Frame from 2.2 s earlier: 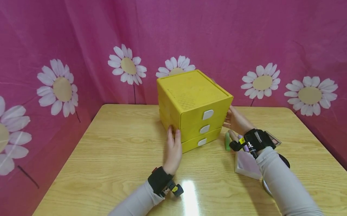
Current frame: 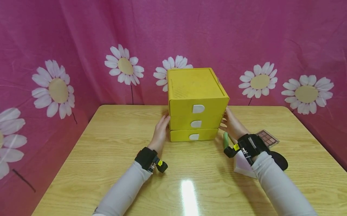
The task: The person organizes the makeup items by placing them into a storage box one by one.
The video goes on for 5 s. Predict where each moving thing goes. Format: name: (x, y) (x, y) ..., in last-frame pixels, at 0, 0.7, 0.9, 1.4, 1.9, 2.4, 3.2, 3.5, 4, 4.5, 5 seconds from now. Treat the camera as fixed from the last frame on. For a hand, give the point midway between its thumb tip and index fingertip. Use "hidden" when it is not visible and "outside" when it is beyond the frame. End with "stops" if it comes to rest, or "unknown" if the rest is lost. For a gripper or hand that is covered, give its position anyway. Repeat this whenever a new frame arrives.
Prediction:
yellow three-drawer storage box: (197, 104) (195, 102) (194, 101) (194, 100) (194, 100) (194, 96) stops
right hand: (220, 106) (218, 105) (218, 105) (218, 105) (218, 104) (219, 107) (214, 105) (199, 103) (195, 104) stops

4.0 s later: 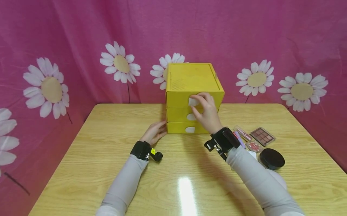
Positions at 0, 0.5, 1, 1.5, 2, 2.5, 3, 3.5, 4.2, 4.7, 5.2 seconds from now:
yellow drawer with white tab: (194, 100) (194, 100) (194, 101) (195, 103) (196, 107) (197, 111) (197, 113) (198, 115) stops
right hand: (192, 102) (193, 102) (193, 101) (193, 105) (195, 112) (196, 120) (198, 127) (198, 132) (198, 134) (217, 132) (240, 135)

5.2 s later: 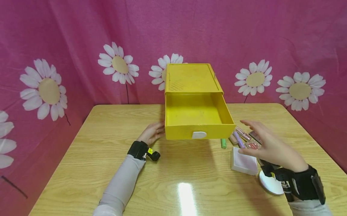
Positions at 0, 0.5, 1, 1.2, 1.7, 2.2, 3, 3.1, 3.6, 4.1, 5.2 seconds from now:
white square plastic case: (244, 161) (244, 161) (243, 162) (242, 162) (243, 162) (242, 160) (252, 120) (252, 114) (231, 97) (194, 103) (181, 108)
right hand: (239, 135) (235, 151) (235, 155) (234, 156) (234, 155) (234, 153) (247, 120) (246, 115) (225, 98) (190, 103) (177, 110)

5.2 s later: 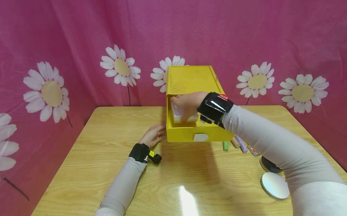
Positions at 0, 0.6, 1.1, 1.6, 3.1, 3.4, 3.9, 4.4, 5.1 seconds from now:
right hand: (178, 112) (177, 112) (177, 112) (176, 111) (260, 139) (263, 155) (267, 172) (266, 176) (262, 177)

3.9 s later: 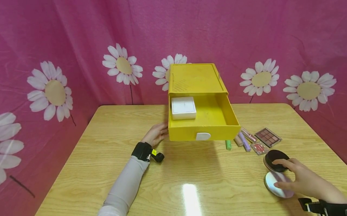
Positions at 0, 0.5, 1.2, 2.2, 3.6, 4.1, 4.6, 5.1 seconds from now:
round silver compact: (279, 185) (278, 184) (277, 183) (278, 151) (216, 103) (210, 107) (207, 109) (206, 109)
right hand: (271, 172) (270, 176) (266, 176) (267, 145) (211, 109) (207, 114) (206, 116) (203, 114)

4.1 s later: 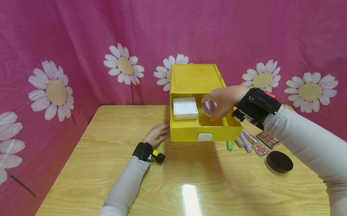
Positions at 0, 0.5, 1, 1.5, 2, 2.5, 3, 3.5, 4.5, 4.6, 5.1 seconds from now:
right hand: (208, 114) (207, 117) (205, 115) (203, 113) (201, 112) (204, 111) (232, 117) (261, 117) (266, 153) (267, 155) (267, 157)

